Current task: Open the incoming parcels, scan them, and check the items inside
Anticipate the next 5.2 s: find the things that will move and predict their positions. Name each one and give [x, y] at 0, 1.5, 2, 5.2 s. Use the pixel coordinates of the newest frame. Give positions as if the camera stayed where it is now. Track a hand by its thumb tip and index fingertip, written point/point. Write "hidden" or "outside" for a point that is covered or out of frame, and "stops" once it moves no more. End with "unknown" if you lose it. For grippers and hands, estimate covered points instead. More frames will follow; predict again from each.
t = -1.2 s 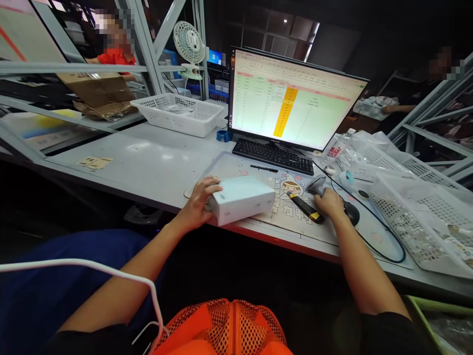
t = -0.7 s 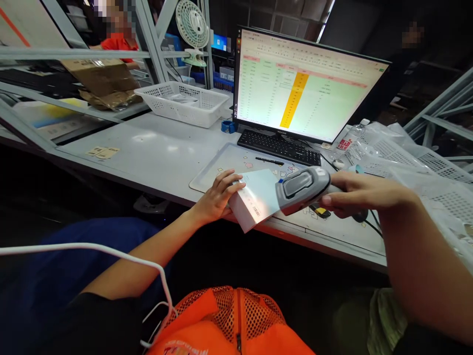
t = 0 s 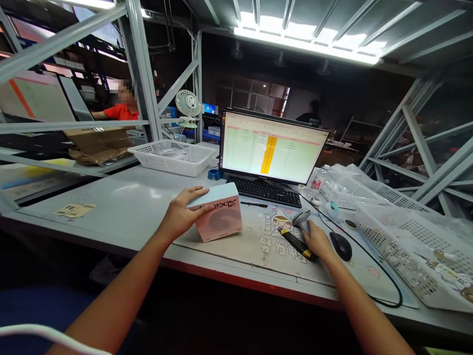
right hand: [305, 230]/[309, 220] [339, 241]/[338, 233] [337, 243]/[336, 235] unknown

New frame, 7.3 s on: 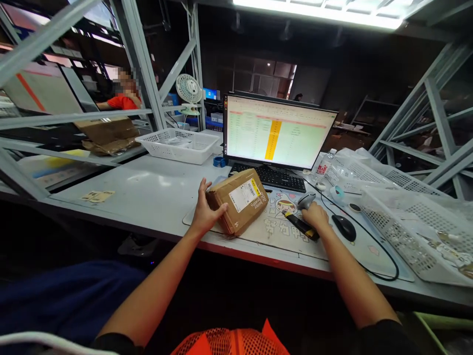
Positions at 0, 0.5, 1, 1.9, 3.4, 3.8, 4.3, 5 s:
gray barcode scanner: [308, 203] [298, 217] [305, 200] [308, 216] stops
brown cardboard parcel: [239, 200] [248, 200] [232, 196] [226, 198] [235, 211] [234, 212] [227, 207] [223, 204]
yellow and black utility knife: [300, 225] [300, 225] [300, 225] [300, 225] [266, 201] [269, 226] [265, 192] [288, 211]
left hand: [227, 205]/[205, 179] [240, 222]/[218, 187] [219, 215]/[197, 188] [213, 210]/[205, 198] [228, 226]/[232, 200] [220, 227]/[222, 201] [205, 226]/[198, 194] [194, 224]/[189, 196]
right hand: [307, 212]/[310, 210] [302, 234]/[306, 228] [307, 213]/[312, 207] [281, 189]/[285, 186] [270, 205]/[262, 191] [277, 239]/[266, 217] [268, 200]/[253, 189] [292, 218]/[288, 210]

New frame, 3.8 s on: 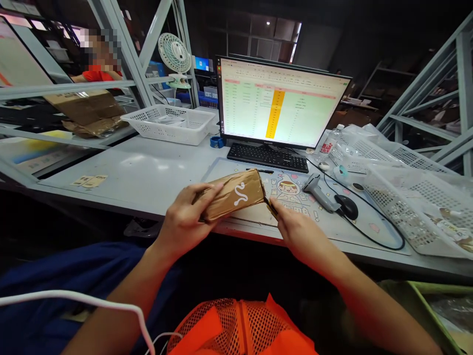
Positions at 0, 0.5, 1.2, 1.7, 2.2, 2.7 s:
brown cardboard parcel: [234, 194] [227, 189] [223, 186] [232, 187] [236, 187] [235, 182]
yellow and black utility knife: [272, 208] [270, 172] [290, 191] [289, 194] [287, 201] [287, 201]
left hand: [221, 210]/[221, 183] [205, 209]/[195, 176] [194, 207]/[185, 179] [207, 209]/[201, 180] [225, 182]/[226, 171] [227, 189]/[224, 188]
right hand: [281, 220]/[269, 199] [272, 181]/[255, 168] [294, 198]/[290, 191] [242, 169]/[235, 173] [240, 152]/[236, 165] [238, 169]/[233, 159]

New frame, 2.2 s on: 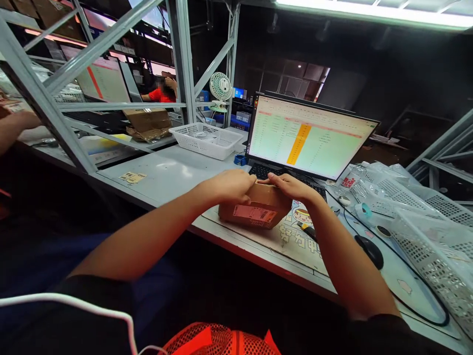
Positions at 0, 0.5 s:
left hand: [246, 199]/[249, 188] [248, 205]/[245, 204]
right hand: [265, 173]/[258, 184] [260, 188]/[256, 178]

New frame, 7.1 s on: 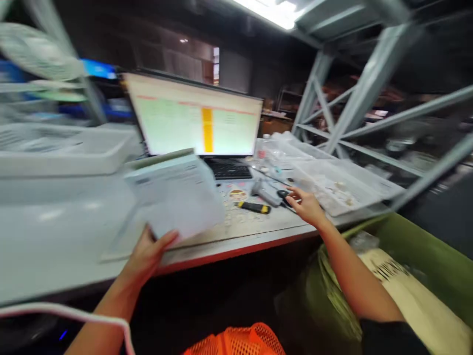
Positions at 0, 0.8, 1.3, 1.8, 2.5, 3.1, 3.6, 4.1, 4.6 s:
gray barcode scanner: [265, 192] [271, 181] [262, 185] [257, 185] [265, 193] stops
light blue product box: hidden [207, 194] [174, 207] [168, 208] [172, 209] [173, 212] [183, 222] outside hidden
right hand: [287, 197]/[285, 189] [267, 195]/[268, 196] [263, 193]/[263, 189] [250, 184]/[253, 176] [225, 182]/[227, 175] [195, 195]/[192, 174] [216, 230]/[205, 206] outside [308, 200]/[309, 195]

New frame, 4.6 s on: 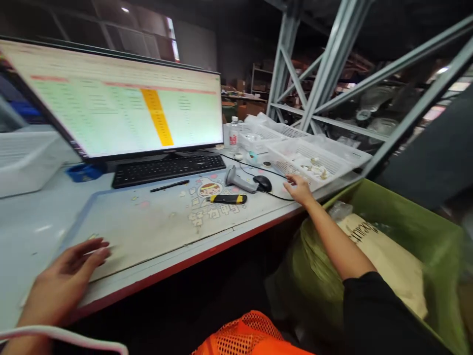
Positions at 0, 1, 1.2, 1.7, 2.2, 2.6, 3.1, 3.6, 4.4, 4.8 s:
left hand: [109, 242]/[104, 245] [97, 245]/[101, 244] [98, 245]/[102, 244] [95, 247]/[100, 246] [92, 247]/[97, 247] stops
right hand: [283, 183]/[284, 177] [263, 182]/[260, 175] stops

